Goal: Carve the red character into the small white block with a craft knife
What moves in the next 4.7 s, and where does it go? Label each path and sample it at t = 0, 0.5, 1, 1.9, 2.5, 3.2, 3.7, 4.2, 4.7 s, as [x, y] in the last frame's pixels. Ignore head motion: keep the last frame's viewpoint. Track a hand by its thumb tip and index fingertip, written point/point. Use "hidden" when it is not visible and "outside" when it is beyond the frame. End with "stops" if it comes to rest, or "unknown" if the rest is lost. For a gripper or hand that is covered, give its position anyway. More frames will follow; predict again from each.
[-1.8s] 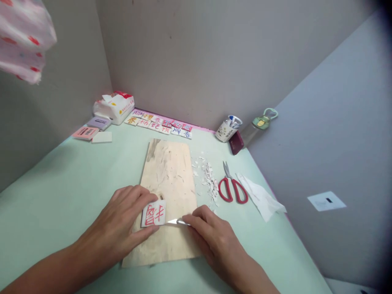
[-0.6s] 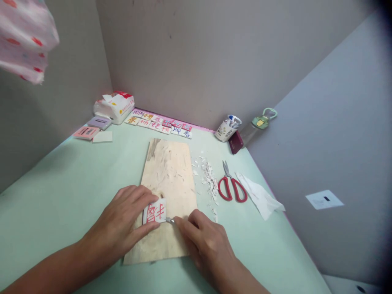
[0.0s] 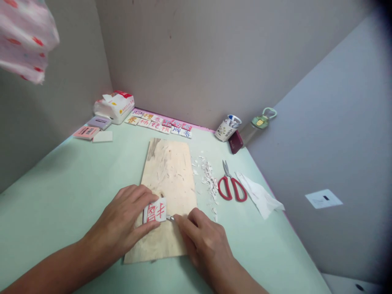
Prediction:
right hand: [188, 227]/[174, 223] [188, 219]/[175, 218] [187, 210]/[175, 213] [189, 220]/[167, 214] [193, 219]/[179, 218] [190, 226]/[177, 229] [190, 225]/[176, 226] [191, 224]/[176, 224] [191, 222]/[177, 222]

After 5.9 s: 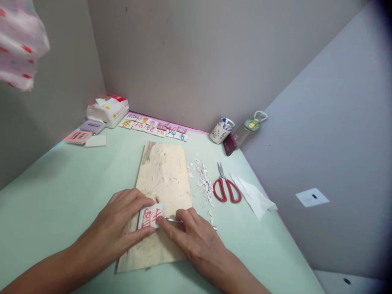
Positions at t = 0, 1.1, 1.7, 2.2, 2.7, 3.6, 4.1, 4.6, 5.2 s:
small white block with red character: [151, 217] [152, 215] [154, 211] [153, 223] stops
silver craft knife: [176, 222] [188, 207] [194, 210] [189, 216] [178, 229] [178, 224] stops
left hand: [153, 224]/[155, 207] [156, 221]/[156, 203] [147, 214]/[159, 207] [154, 227]/[159, 208] [153, 229]/[159, 211] [155, 227]/[162, 211] [156, 225]/[165, 212] stops
right hand: [176, 228]/[160, 220] [197, 212]/[181, 199] [196, 208]/[186, 209] [191, 216]/[180, 210] [186, 232]/[173, 230] [188, 224]/[174, 224] [190, 223]/[175, 223] [189, 222]/[177, 225] [186, 222]/[178, 228]

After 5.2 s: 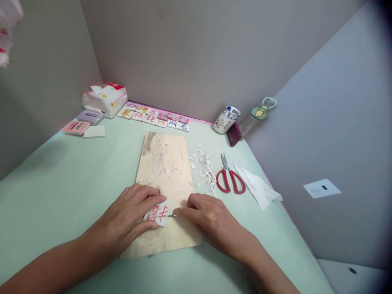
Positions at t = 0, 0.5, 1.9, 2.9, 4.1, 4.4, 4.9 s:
silver craft knife: [179, 216] [178, 218] [178, 216] [188, 207] [184, 221] [184, 217] [184, 217]
left hand: [155, 215]/[167, 202] [157, 214]/[167, 201] [155, 214]/[168, 203] [158, 218]/[164, 203] [160, 220]/[160, 208] stops
right hand: [188, 212]/[180, 218] [187, 222]/[177, 219] [187, 214]/[176, 215] [199, 210]/[184, 203] [189, 229]/[176, 218] [188, 223]/[177, 218] [193, 222]/[179, 222]

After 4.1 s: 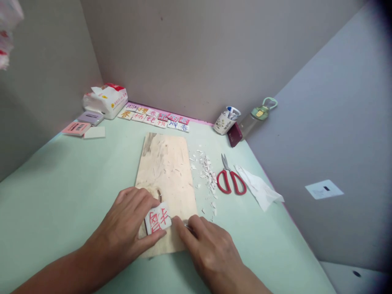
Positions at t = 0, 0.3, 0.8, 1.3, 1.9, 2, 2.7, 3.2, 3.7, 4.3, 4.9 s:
silver craft knife: [184, 224] [183, 219] [183, 219] [183, 221] [183, 223] [183, 222] [184, 220] [182, 216] stops
left hand: [160, 222]/[159, 210] [159, 223]/[159, 210] [160, 222]/[161, 208] [161, 223]/[161, 209] [163, 224]/[164, 208] [163, 225]/[164, 208] [163, 226]/[165, 208] [159, 221]/[169, 209] stops
right hand: [188, 231]/[175, 220] [187, 225]/[176, 221] [192, 225]/[179, 224] [192, 226]/[177, 222] [193, 229]/[177, 224] [193, 229]/[177, 223] [193, 223]/[180, 220] [192, 215]/[177, 214] [187, 224]/[171, 220] [194, 219]/[177, 213] [190, 215]/[176, 215]

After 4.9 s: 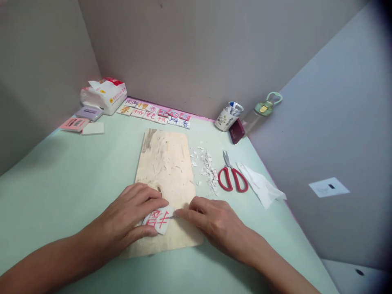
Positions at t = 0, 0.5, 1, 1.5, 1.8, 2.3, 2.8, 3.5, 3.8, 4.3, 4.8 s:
silver craft knife: [180, 215] [180, 216] [179, 217] [185, 216] [184, 216] [182, 216] [182, 216] [182, 223] [181, 220] [181, 216] [181, 217]
right hand: [192, 214]/[177, 213] [193, 212]/[178, 217] [188, 217]/[183, 223] [195, 216]/[186, 217] [193, 213]/[184, 217] [191, 212]/[184, 218] [192, 212]/[186, 223] [194, 229]/[183, 235] [191, 220]/[185, 228] [187, 210]/[175, 215] [187, 213]/[177, 214]

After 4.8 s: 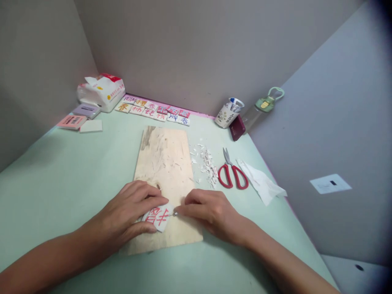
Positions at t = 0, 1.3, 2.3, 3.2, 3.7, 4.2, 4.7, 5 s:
small white block with red character: [156, 216] [157, 217] [158, 215] [159, 215] [160, 215] [160, 215] [162, 212] [160, 212]
silver craft knife: [180, 214] [181, 215] [185, 223] [184, 220] [187, 219] stops
right hand: [186, 210]/[176, 211] [189, 208]/[182, 217] [196, 231]/[183, 223] [194, 229]/[182, 220] [193, 227]/[181, 219] [190, 226]/[176, 217] [195, 226]/[176, 214] [194, 228]/[175, 213]

